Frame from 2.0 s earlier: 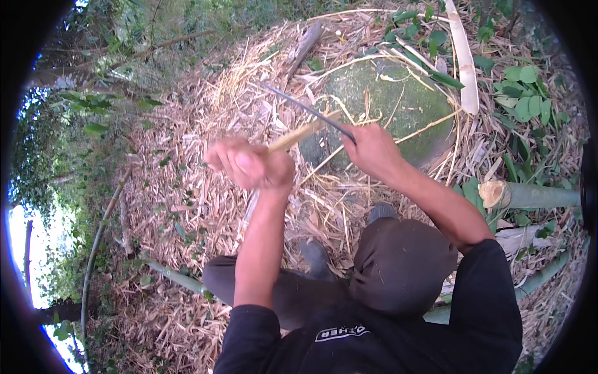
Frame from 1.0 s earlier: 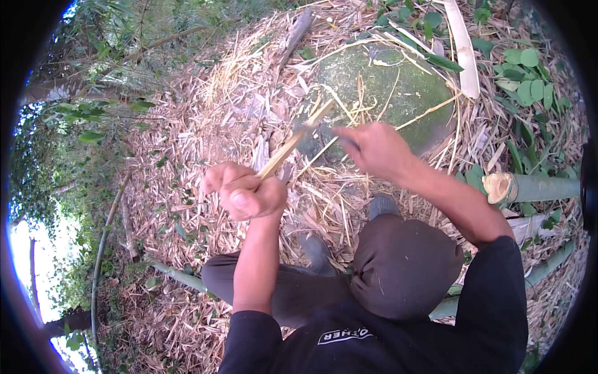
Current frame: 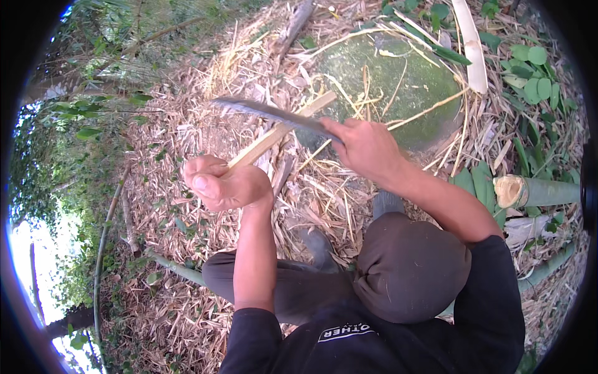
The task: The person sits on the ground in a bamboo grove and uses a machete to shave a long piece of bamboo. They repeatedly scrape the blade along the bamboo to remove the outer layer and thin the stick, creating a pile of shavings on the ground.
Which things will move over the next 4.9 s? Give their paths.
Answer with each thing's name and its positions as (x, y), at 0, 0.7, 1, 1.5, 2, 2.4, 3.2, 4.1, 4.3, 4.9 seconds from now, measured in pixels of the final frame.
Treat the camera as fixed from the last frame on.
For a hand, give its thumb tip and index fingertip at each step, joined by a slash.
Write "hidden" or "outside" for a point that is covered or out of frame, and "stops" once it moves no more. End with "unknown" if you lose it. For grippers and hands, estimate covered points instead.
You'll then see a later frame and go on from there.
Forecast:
dark machete with wooden handle: (294, 120) (312, 112) (335, 101) (342, 102) (306, 112) (322, 103) (347, 92) (354, 103) (349, 102) (334, 104)
thin split bamboo strip: (268, 140) (265, 134) (270, 125) (264, 121) (262, 125) (252, 137) (247, 143) (255, 128) stops
left hand: (193, 177)/(222, 178) (181, 163)/(214, 165) (178, 154)/(215, 160) (171, 165)/(191, 150) (180, 160)/(205, 160) (202, 164)/(224, 149) (219, 128)/(239, 128) (187, 152)/(215, 151) (187, 153)/(216, 152) (180, 156)/(205, 156)
right hand: (336, 142)/(324, 124) (350, 127)/(340, 113) (365, 120)/(359, 110) (365, 127)/(359, 122) (339, 139)/(331, 117) (355, 123)/(346, 111) (365, 111)/(366, 106) (368, 119)/(364, 110) (366, 122)/(363, 112) (355, 129)/(350, 117)

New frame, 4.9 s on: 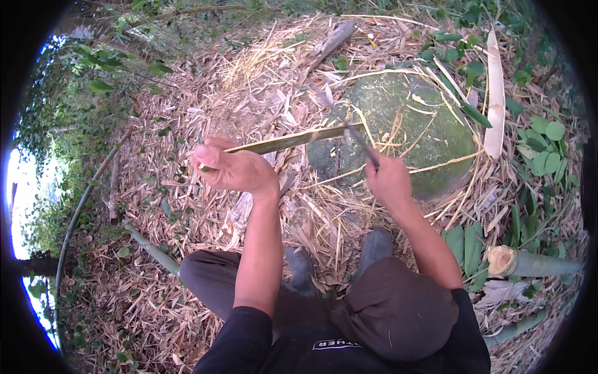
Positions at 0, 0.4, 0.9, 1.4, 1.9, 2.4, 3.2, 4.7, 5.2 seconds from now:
dark machete with wooden handle: (355, 135) (343, 140) (311, 161) (317, 159) (357, 129) (357, 134) (369, 132) (414, 91) (414, 93)
thin split bamboo strip: (282, 143) (281, 147) (301, 162) (303, 166) (298, 150) (296, 148) (290, 130) (333, 105) (322, 120)
left hand: (194, 148)/(219, 155) (200, 157)/(217, 164) (224, 179)/(245, 190) (231, 188)/(248, 198) (210, 161)/(225, 173) (214, 151)/(227, 168) (196, 125)/(214, 141) (325, 51)/(322, 71) (300, 60)/(304, 75)
right hand: (369, 164)/(367, 151) (359, 168)/(354, 146) (346, 195)/(335, 167) (359, 180)/(347, 159) (374, 153)/(368, 139) (381, 162)/(376, 149) (388, 157)/(383, 153) (404, 153)/(405, 129) (393, 154)/(395, 140)

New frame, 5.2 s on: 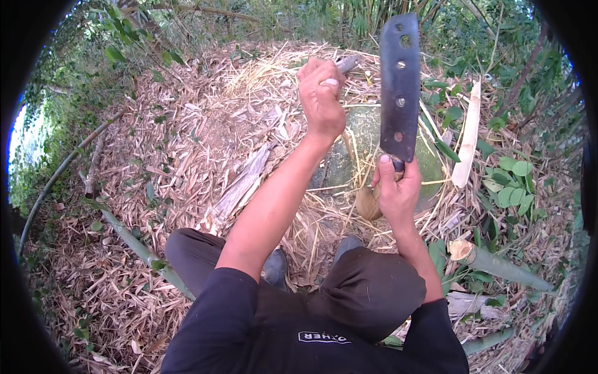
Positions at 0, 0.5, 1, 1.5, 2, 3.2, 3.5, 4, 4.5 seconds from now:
dark machete with wooden handle: (400, 120) (373, 120) (352, 141) (356, 151) (357, 152) (391, 195) (394, 195) stops
thin split bamboo strip: (340, 123) (330, 132) (331, 136) (334, 140) (326, 136) (241, 192) (240, 190) (240, 189) (233, 198)
left hand: (337, 82)/(333, 92) (313, 92)/(311, 106) (312, 96)/(312, 109) (321, 103)/(323, 112) (310, 108)/(308, 116) (190, 134)/(200, 135) (187, 136)/(195, 134) (185, 139)/(195, 133) (181, 139)/(182, 147)
right hand: (379, 160)/(382, 151) (360, 161)/(363, 146) (355, 169)/(358, 169) (358, 179)/(359, 175) (358, 184)/(358, 183) (390, 216)/(400, 198) stops

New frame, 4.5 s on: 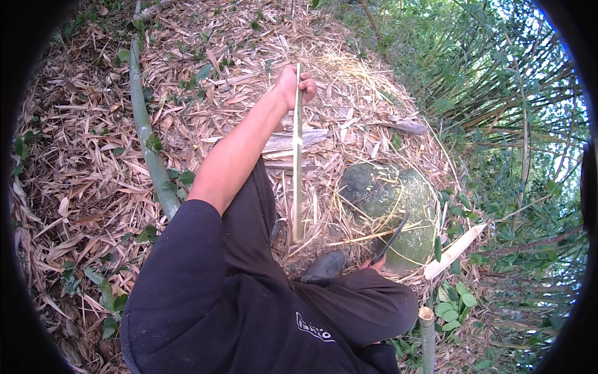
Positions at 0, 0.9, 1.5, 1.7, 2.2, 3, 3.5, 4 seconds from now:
dark machete with wooden handle: (388, 245) (385, 245) (411, 228) (426, 204) (412, 209) (405, 187) (417, 171) (400, 196)
thin split bamboo strip: (297, 153) (343, 115) (368, 181) (362, 182) (374, 184) (368, 188) (371, 188) (371, 192)
left hand: (300, 67)/(300, 76) (260, 78)/(279, 84) (315, 156)/(326, 163) (306, 159)/(313, 163) (341, 158)/(338, 145) (379, 191)/(370, 190) (386, 192)/(376, 194) (384, 192)/(369, 201)
right hand: (370, 259)/(387, 253) (368, 260)/(386, 253) (400, 243)/(407, 240) (415, 221)/(423, 217) (405, 223)/(412, 218) (403, 203)/(408, 200) (410, 189)/(417, 186) (397, 214)/(401, 222)

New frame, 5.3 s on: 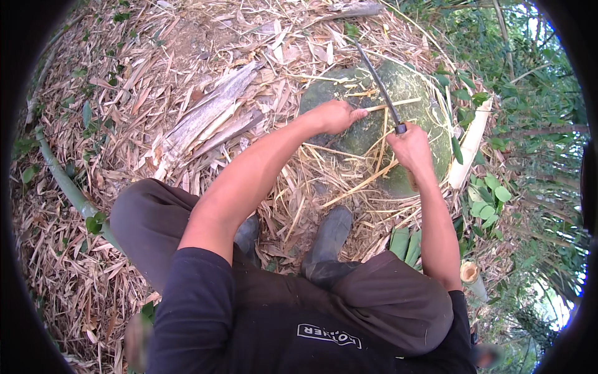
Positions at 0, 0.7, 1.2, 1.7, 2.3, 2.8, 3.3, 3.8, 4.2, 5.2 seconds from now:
dark machete with wooden handle: (390, 105) (392, 105) (386, 104) (419, 90) (398, 108) (393, 109) (390, 109) (385, 107) (392, 106) (392, 107)
left hand: (367, 113)/(346, 122) (368, 115)/(339, 129) (371, 113)/(344, 129) (365, 113)/(338, 127) (368, 117)/(346, 120) (364, 117)/(349, 111) (366, 115)/(354, 114) (370, 119)/(356, 117) (369, 117)/(356, 113) (367, 118)/(352, 114)
right hand: (391, 136)/(399, 138) (398, 134)/(405, 130) (394, 137)/(402, 132) (402, 115)/(417, 105) (393, 136)/(393, 138) (398, 142)/(403, 141) (397, 142)/(403, 139) (393, 141)/(404, 134) (395, 142)/(401, 141) (393, 138)/(397, 138)

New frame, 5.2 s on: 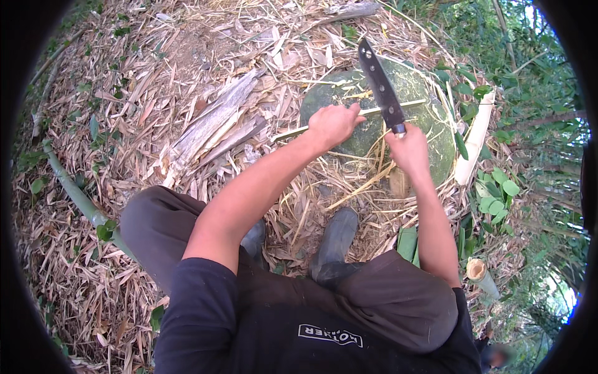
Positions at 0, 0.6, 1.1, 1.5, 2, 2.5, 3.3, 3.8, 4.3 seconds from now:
dark machete with wooden handle: (389, 105) (413, 104) (390, 102) (408, 105) (382, 100) (392, 91) (391, 97) (383, 98) (412, 112)
right hand: (392, 136)/(396, 136) (409, 137)/(410, 136) (394, 133)/(403, 130) (404, 137)/(406, 136) (393, 133)/(402, 126) (398, 130)/(402, 128) (397, 131)/(403, 128) (391, 134)/(399, 128) (401, 143)/(404, 144)

